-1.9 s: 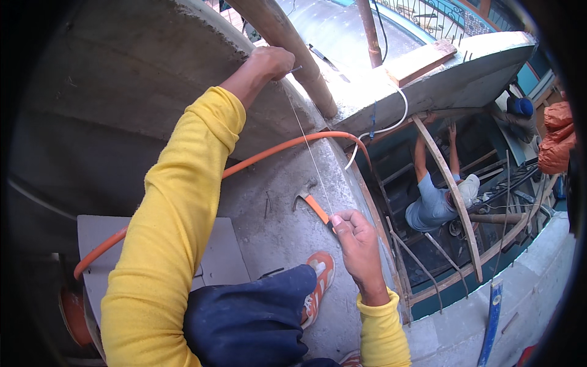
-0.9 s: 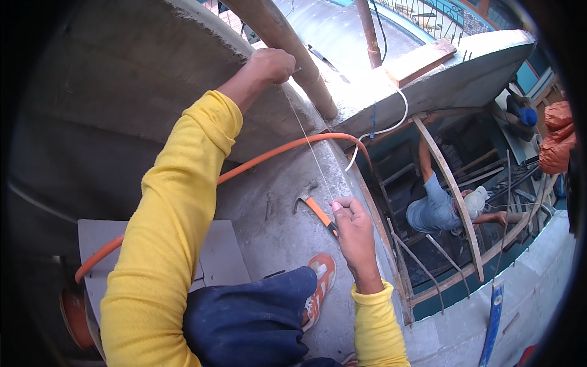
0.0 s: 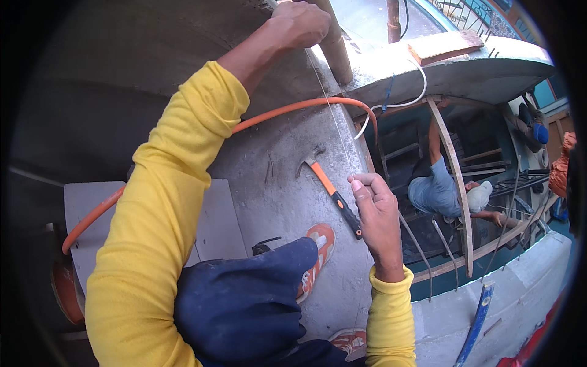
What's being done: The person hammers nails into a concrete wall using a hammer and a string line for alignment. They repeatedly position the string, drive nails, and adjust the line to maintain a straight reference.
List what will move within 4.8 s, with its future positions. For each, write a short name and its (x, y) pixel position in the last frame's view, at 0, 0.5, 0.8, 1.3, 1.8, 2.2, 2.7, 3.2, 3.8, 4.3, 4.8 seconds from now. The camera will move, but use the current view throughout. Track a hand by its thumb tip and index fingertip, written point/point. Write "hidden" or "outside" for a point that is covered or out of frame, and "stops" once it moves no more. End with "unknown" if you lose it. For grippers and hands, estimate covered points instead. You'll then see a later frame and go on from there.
orange and black claw hammer: (328, 187) (326, 191) (327, 191) (348, 251) (288, 312) (277, 321) (278, 340) outside outside outside outside
thin white string line: (334, 119) (347, 151) (364, 225) hidden hidden hidden hidden hidden hidden hidden hidden
left hand: (314, 29)/(314, 29) (304, 163)/(290, 158) (317, 159)/(300, 145) (284, 195)/(280, 193) (259, 287)/(251, 269) (246, 298)/(239, 279) (250, 315)/(247, 302) (242, 362)/(240, 346) outside outside/(282, 355) outside
right hand: (356, 184)/(350, 183) (365, 225)/(358, 229) (371, 260)/(362, 263) (353, 346)/(351, 344) (344, 364)/outside (364, 356)/outside outside outside outside outside outside

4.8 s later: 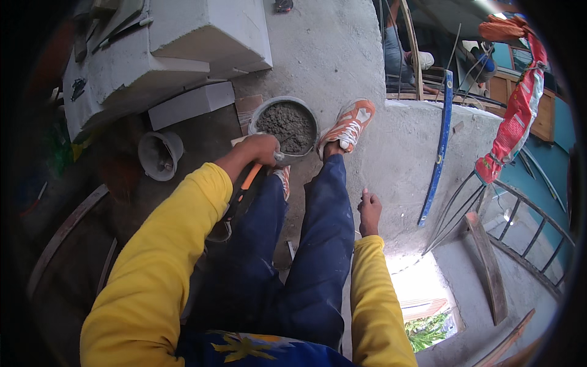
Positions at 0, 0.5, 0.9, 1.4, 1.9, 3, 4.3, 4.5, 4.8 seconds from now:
orange and black claw hammer: (248, 182) (211, 214) (201, 218) (208, 215) (226, 224) (282, 245) (310, 263) (306, 274) (304, 278)
thin white string line: hidden hidden (356, 166) (292, 106) (292, 106) hidden hidden hidden hidden
tile piece wound with string: (248, 110) (248, 110) (248, 110) (248, 110) (258, 136) hidden (348, 243) stops
left hand: (273, 162)/(274, 150) (223, 195)/(225, 179) (205, 199)/(204, 185) (201, 204)/(201, 193) (211, 220)/(213, 205) (278, 239)/(285, 214) (77, 77)/(78, 76) (78, 72)/(80, 68) (77, 77)/(78, 75)
right hand: (366, 189)/(362, 199) (386, 201)/(382, 209) (353, 177)/(350, 184) (275, 130)/(284, 123) (269, 135)/(281, 130) (277, 244)/(285, 222) (301, 263)/(303, 265) (298, 272)/(299, 276) (296, 273)/(296, 279)

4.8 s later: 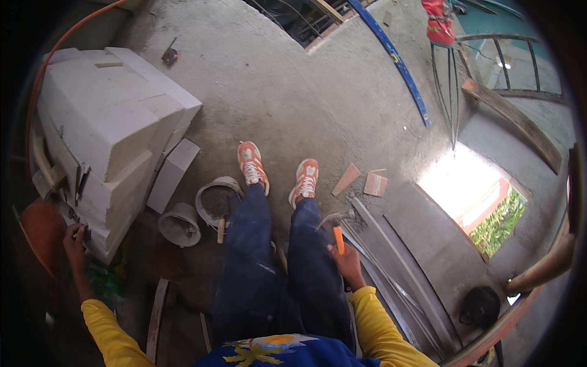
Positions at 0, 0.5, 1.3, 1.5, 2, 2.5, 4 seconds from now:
orange and black claw hammer: (340, 246) (344, 243) (342, 239) (331, 213) (317, 196) hidden hidden
thin white string line: hidden hidden (332, 143) (332, 143) (332, 143) (332, 143) (390, 175)
tile piece wound with string: (375, 184) (375, 184) (375, 184) (375, 184) (375, 184) (367, 186) (428, 144)
steel nail: hidden hidden (257, 170) (367, 133) (405, 168) (381, 163) (381, 163)
left hand: (78, 230)/(78, 228) (81, 229)/(80, 227) (263, 147)/(256, 144) (373, 120)/(366, 112) (408, 167)/(406, 164) (385, 161)/(385, 168) (423, 187)/(416, 186)
right hand: (330, 246)/(335, 250) (332, 244)/(338, 249) (346, 234)/(342, 235) (338, 210)/(332, 211) (325, 199)/(326, 202) (357, 192)/(351, 189) (418, 188)/(417, 185)

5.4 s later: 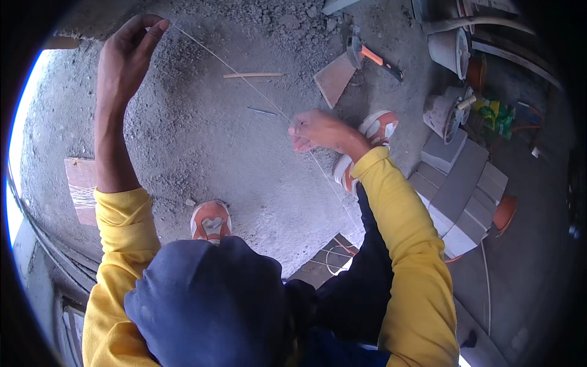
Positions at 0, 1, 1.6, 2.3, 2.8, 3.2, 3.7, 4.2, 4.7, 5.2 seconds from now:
thin white string line: (248, 83) (62, 106) (128, 161) (135, 164) (177, 70) (151, 48) (232, 79) (217, 39) (224, 30) (222, 11)
left hand: (166, 26)/(161, 26) (30, 127)/(31, 125) (159, 272)/(158, 281) (132, 261)/(119, 260) (152, 152)/(154, 135) (72, 79)/(81, 80) (79, 83)/(86, 73) (67, 42)/(74, 37) (73, 39)/(77, 36) unknown
right hand: (290, 133)/(293, 140) (289, 172)/(288, 167) (201, 211)/(197, 192) (173, 204)/(169, 186) (155, 119)/(160, 121) (105, 86)/(114, 94) (297, 210)/(300, 208) (282, 174)/(281, 172) (283, 149)/(281, 145) (294, 152)/(291, 143)

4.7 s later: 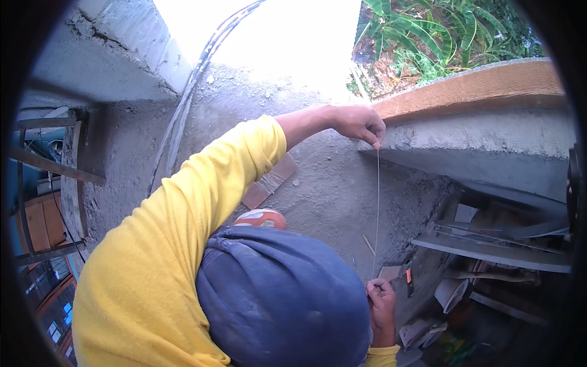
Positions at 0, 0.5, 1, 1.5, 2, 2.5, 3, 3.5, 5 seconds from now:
thin white string line: (378, 211) (388, 206) (385, 207) (383, 206) (374, 242) (365, 220) (356, 201) (355, 217) (366, 214)
left hand: (378, 149)/(375, 146) (385, 133)/(384, 129) (396, 125)/(395, 124) (395, 125)/(390, 125) (399, 125)/(397, 131) (376, 82)/(365, 80) (376, 78)/(369, 80) (375, 91)/(372, 92) (385, 148)/(381, 150)
right hand: (371, 285)/(370, 283) (376, 289)/(375, 285) (373, 289)/(372, 285) (369, 317)/(369, 311) (344, 334)/(344, 327) (346, 314)/(347, 304) (346, 311)/(347, 301) (333, 320)/(335, 311) (378, 246)/(378, 241)

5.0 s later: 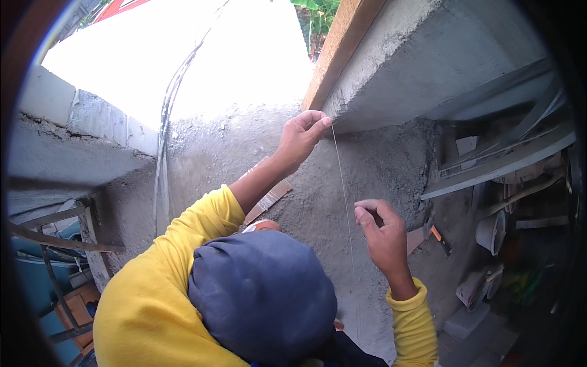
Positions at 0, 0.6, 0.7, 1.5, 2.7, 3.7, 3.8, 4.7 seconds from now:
thin white string line: (343, 188) (319, 201) (316, 204) (330, 186) (327, 205) (327, 221) (327, 222) (332, 203)
left hand: (329, 120)/(330, 123) (315, 168)/(313, 170) (313, 168)/(312, 170) (328, 182)/(326, 185) (325, 194)/(323, 198) (324, 189)/(322, 195) (324, 188)/(321, 194) (330, 188)/(329, 191)
right hand: (359, 211)/(360, 207) (318, 176)/(319, 171) (316, 181)/(315, 177) (331, 187)/(333, 175) (327, 198)/(330, 195) (325, 197)/(328, 198) (324, 196)/(328, 195) (339, 189)/(338, 188)

